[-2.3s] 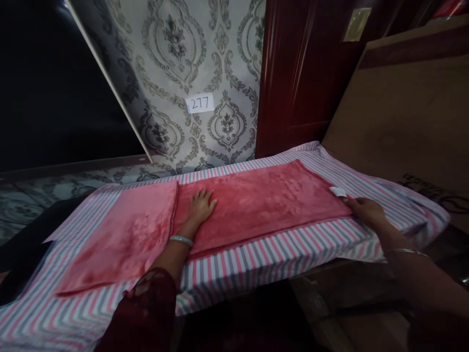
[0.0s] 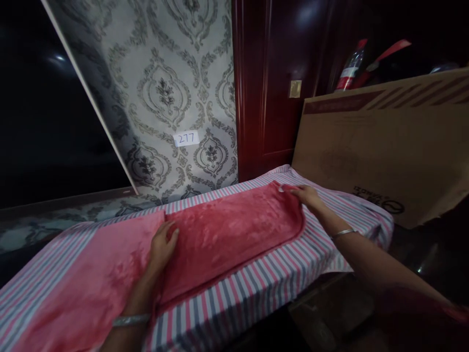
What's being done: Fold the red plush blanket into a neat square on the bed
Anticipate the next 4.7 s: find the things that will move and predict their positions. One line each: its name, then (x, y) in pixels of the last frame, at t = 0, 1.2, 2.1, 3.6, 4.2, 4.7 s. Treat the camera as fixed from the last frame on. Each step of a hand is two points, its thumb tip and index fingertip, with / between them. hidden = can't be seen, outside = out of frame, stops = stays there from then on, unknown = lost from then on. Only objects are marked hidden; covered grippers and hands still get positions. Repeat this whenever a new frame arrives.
red plush blanket: (183, 252) (176, 258) (174, 259) stops
left hand: (177, 230)/(177, 223) (202, 211)/(198, 198) (194, 221)/(193, 208) (220, 231)/(210, 218) (205, 217)/(201, 212) (192, 205)/(192, 203)

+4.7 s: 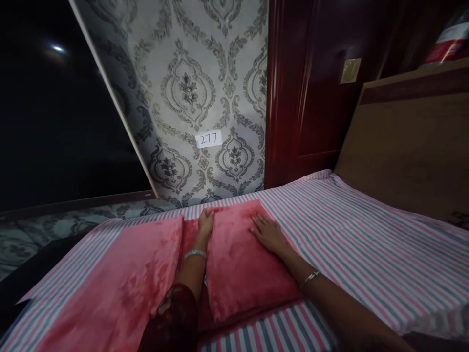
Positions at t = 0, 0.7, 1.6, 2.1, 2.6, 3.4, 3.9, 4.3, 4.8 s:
right hand: (252, 225)/(252, 216) (243, 217)/(244, 208) (242, 216)/(244, 208) (248, 215)/(247, 208) (262, 258)/(261, 238) (263, 280)/(260, 255) (255, 295)/(248, 269) (252, 305)/(244, 276) (252, 305)/(245, 277)

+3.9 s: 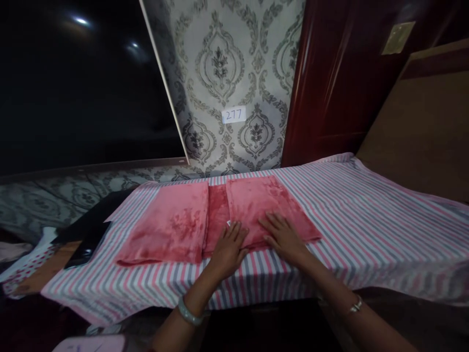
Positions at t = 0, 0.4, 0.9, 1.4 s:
left hand: (246, 248)/(247, 229) (242, 252)/(244, 233) (143, 232)/(140, 227) (143, 232)/(140, 231)
right hand: (264, 234)/(260, 219) (261, 241)/(257, 223) (262, 241)/(257, 223) (278, 229)/(272, 216)

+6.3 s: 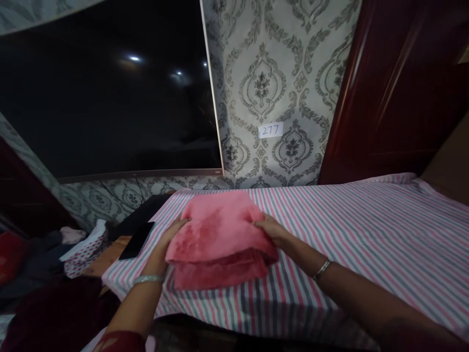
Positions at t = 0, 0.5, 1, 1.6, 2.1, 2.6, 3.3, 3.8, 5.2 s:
red plush blanket: (221, 238) (284, 249) (284, 241) (279, 242) (280, 240) (295, 236) (277, 235) (272, 234) (268, 239)
left hand: (195, 216)/(192, 210) (260, 275)/(248, 256) (228, 225)/(227, 224) (228, 220)/(228, 222) (235, 227)/(234, 222) (228, 221)/(223, 197) (239, 241)/(235, 232) (234, 205)/(231, 210) (233, 196)/(230, 203)
right hand: (251, 225)/(249, 215) (306, 210)/(298, 205) (329, 304)/(314, 273) (372, 301)/(352, 289) (345, 280)/(341, 256) (402, 228)/(367, 205) (346, 254)/(332, 241) (327, 223)/(320, 223) (312, 201)/(314, 207)

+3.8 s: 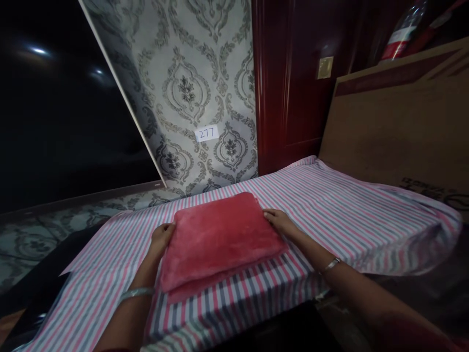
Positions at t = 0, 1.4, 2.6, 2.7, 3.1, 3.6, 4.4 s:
left hand: (178, 222)/(176, 229) (178, 211)/(176, 220) (172, 254)/(170, 253) (172, 262)/(171, 263) (162, 280)/(165, 281) (171, 282)/(167, 281) (172, 208)/(163, 196)
right hand: (263, 215)/(258, 216) (253, 196)/(255, 201) (268, 217)/(265, 226) (273, 225)/(270, 234) (276, 240)/(274, 243) (279, 250)/(275, 227) (252, 188)/(254, 172)

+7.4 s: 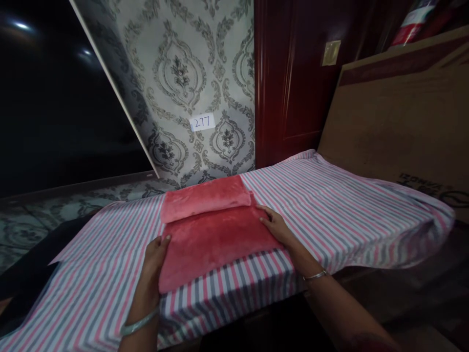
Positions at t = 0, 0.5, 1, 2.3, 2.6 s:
left hand: (173, 235)/(172, 243) (170, 233)/(169, 238) (225, 209)/(231, 193) (242, 191)/(248, 189) (241, 192)/(245, 187)
right hand: (260, 218)/(255, 206) (260, 217)/(255, 209) (260, 217)/(254, 209) (255, 200)/(252, 193) (252, 201)/(251, 193)

